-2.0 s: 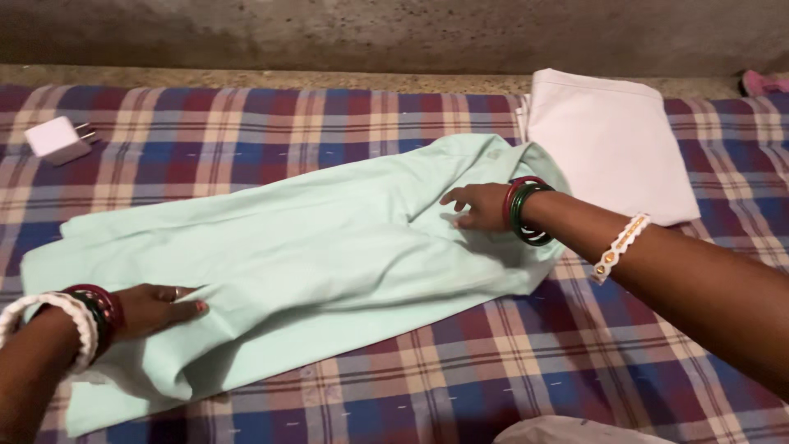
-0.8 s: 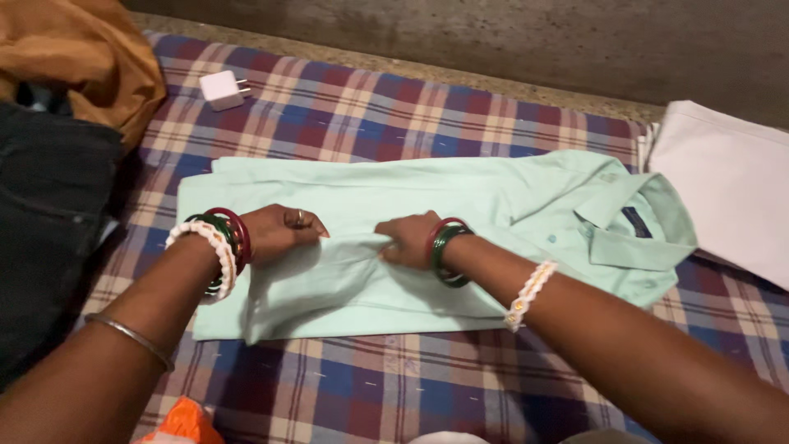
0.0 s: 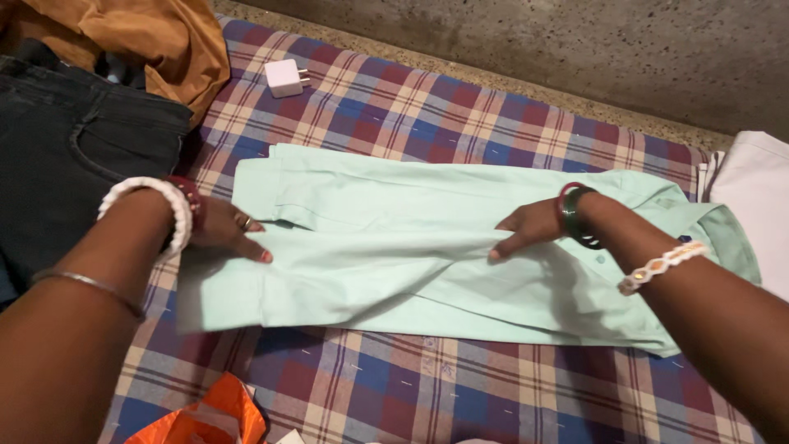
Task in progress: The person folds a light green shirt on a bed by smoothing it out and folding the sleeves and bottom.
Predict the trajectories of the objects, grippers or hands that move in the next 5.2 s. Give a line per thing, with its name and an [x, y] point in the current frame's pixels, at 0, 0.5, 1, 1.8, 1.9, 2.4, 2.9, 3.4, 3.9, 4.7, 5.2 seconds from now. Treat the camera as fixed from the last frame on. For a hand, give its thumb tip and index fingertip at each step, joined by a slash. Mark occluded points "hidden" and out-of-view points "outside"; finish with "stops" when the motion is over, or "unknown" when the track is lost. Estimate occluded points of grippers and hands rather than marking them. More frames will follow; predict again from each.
light green collared shirt: [462, 253] [468, 248] [452, 238] [465, 240] [473, 241] [510, 236] [528, 229] [530, 230] [537, 228] [516, 225] [482, 226]
left hand: [262, 259]/[257, 231] [371, 279]/[389, 242] [398, 323]/[433, 288] [608, 342]/[636, 301] [644, 339]/[679, 294] [645, 340]/[659, 314] [663, 347]/[674, 321] [643, 300]/[629, 296] [650, 288]/[629, 286] [619, 256]/[599, 256] [610, 282]/[600, 268]
right hand: [496, 261]/[498, 236] [571, 274]/[563, 246] [648, 336]/[639, 308] [689, 320]/[691, 301] [683, 313]/[690, 296] [711, 333]/[709, 318] [763, 324]/[777, 315] [680, 315]/[664, 307] [727, 319]/[703, 313] [771, 305]/[762, 307] [652, 320]/[656, 306]

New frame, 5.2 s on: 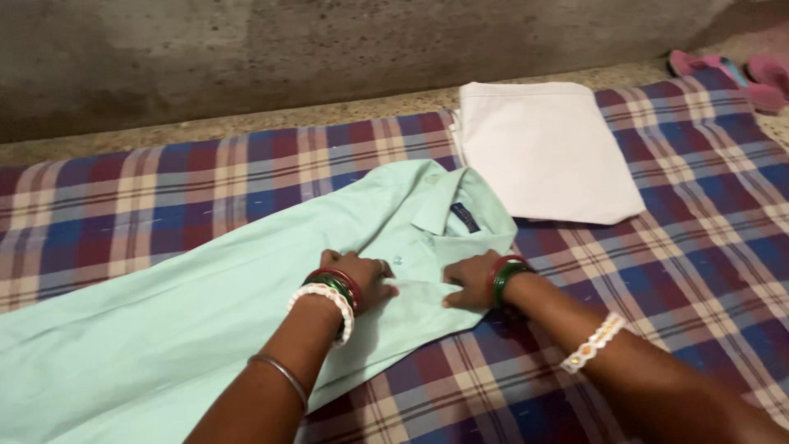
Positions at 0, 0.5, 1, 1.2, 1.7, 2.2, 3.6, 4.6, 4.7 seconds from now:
light green collared shirt: [253, 302] [244, 319] [243, 328] [234, 332] [231, 333] [249, 330] [241, 323] [237, 332] [241, 330]
left hand: [391, 295]/[386, 280] [354, 260]/[355, 259] [317, 316]/[318, 292] [320, 330]/[331, 291] [335, 338]/[344, 306] [344, 291]/[340, 277] [286, 238]/[273, 208] [335, 376]/[350, 328] [358, 353]/[368, 317]
right hand: [445, 305]/[450, 285] [457, 305]/[463, 296] [365, 313]/[358, 294] [361, 317]/[350, 308] [340, 298]/[310, 283] [380, 297]/[357, 281] [400, 279]/[414, 270] [381, 262]/[383, 254] [378, 263]/[383, 254]

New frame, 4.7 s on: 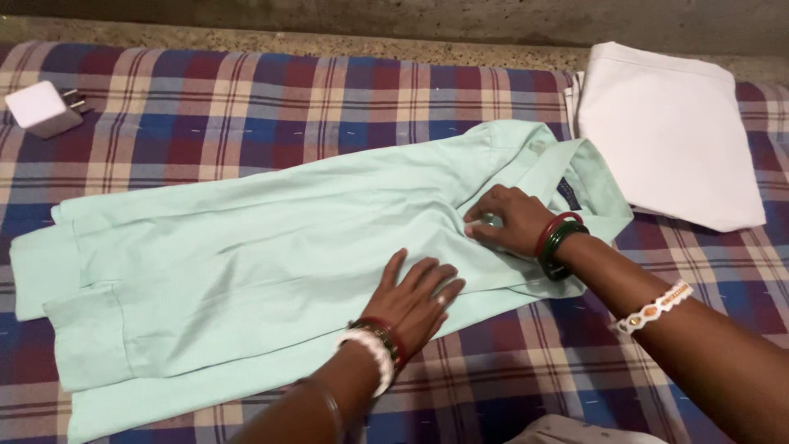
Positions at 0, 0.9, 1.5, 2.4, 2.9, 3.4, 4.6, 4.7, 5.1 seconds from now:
light green collared shirt: [327, 268] [309, 261] [307, 263] [328, 266] [336, 263] [361, 260] [381, 264] [396, 261] [394, 257]
left hand: [440, 315]/[454, 282] [449, 291]/[455, 276] [471, 331]/[478, 286] [422, 346]/[444, 303] [315, 325]/[329, 277] [145, 312]/[115, 288] [77, 321]/[78, 334] [80, 317]/[80, 334] [172, 280]/[151, 256]
right hand: [471, 231]/[474, 222] [519, 255]/[528, 246] [515, 244]/[514, 230] [479, 189]/[480, 185] [445, 257]/[435, 208] [377, 289]/[350, 245] [340, 297]/[344, 248] [357, 282]/[365, 236] [277, 317]/[279, 267]

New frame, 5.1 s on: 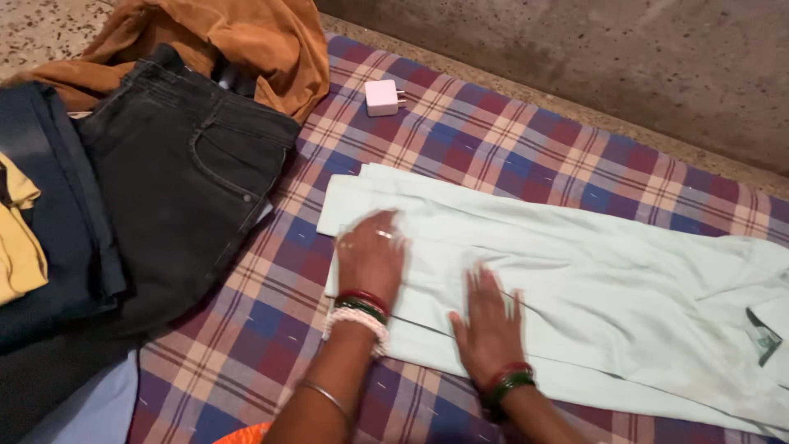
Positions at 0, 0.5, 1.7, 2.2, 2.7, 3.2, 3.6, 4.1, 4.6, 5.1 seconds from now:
left hand: [402, 246]/[391, 221] [396, 307]/[400, 264] [450, 207]/[445, 176] [390, 228]/[379, 197] [461, 252]/[456, 214] [442, 254]/[437, 215] [416, 249]/[415, 214] [432, 275]/[436, 233] [394, 287]/[398, 250] [435, 304]/[443, 265]
right hand: [458, 312]/[476, 270] [571, 313]/[584, 273] [457, 214]/[458, 177] [607, 253]/[627, 223] [478, 256]/[483, 217] [440, 215]/[444, 181] [504, 255]/[510, 219] [549, 287]/[562, 252] [530, 300]/[547, 255] [428, 340]/[434, 298]

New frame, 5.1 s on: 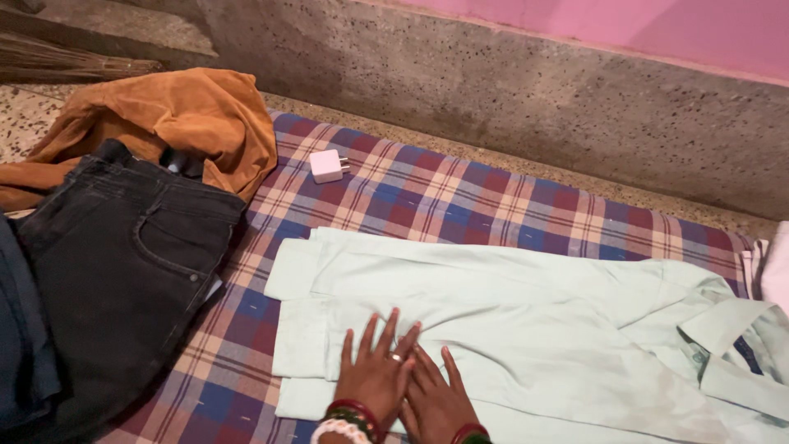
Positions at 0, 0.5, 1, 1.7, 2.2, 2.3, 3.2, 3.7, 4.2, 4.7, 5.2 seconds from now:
left hand: [405, 360]/[410, 321] [365, 340]/[364, 297] [381, 291]/[387, 262] [382, 300]/[386, 271] [451, 340]/[451, 304] [451, 348]/[454, 311] [388, 284]/[385, 251] [382, 278]/[378, 247] [381, 279]/[376, 250] [375, 280]/[370, 251] [348, 296]/[348, 262]
right hand: [406, 397]/[407, 354] [463, 318]/[465, 283] [467, 311]/[458, 280] [472, 308]/[463, 278] [472, 303]/[465, 275] [472, 303]/[464, 275] [399, 295]/[392, 261] [456, 284]/[458, 250] [480, 285]/[490, 251] [399, 292]/[389, 260] [548, 292]/[552, 258]

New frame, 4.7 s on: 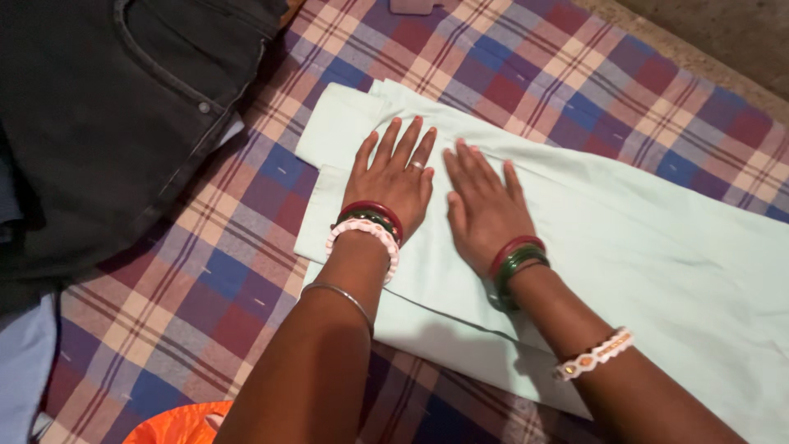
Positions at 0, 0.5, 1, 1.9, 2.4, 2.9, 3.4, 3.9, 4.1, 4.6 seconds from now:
light green collared shirt: [573, 286] [573, 286] [573, 286] [626, 313] [611, 312] [623, 309] [750, 361] [738, 347] [727, 341] [719, 332]
left hand: [427, 174]/[429, 131] [389, 187]/[399, 139] [442, 241]/[455, 189] [368, 179]/[297, 140] [367, 174]/[316, 154] [398, 156]/[371, 126] [745, 277]/[723, 230] [535, 299]/[532, 240] [536, 299]/[530, 233] [551, 223]/[513, 185]
right hand: [456, 198]/[454, 151] [648, 251]/[673, 209] [450, 305]/[462, 255] [541, 291]/[556, 241] [508, 284]/[516, 238] [496, 279]/[509, 234] [770, 294]/[742, 268] [520, 273]/[526, 222] [556, 240]/[557, 196] [709, 282]/[696, 233]

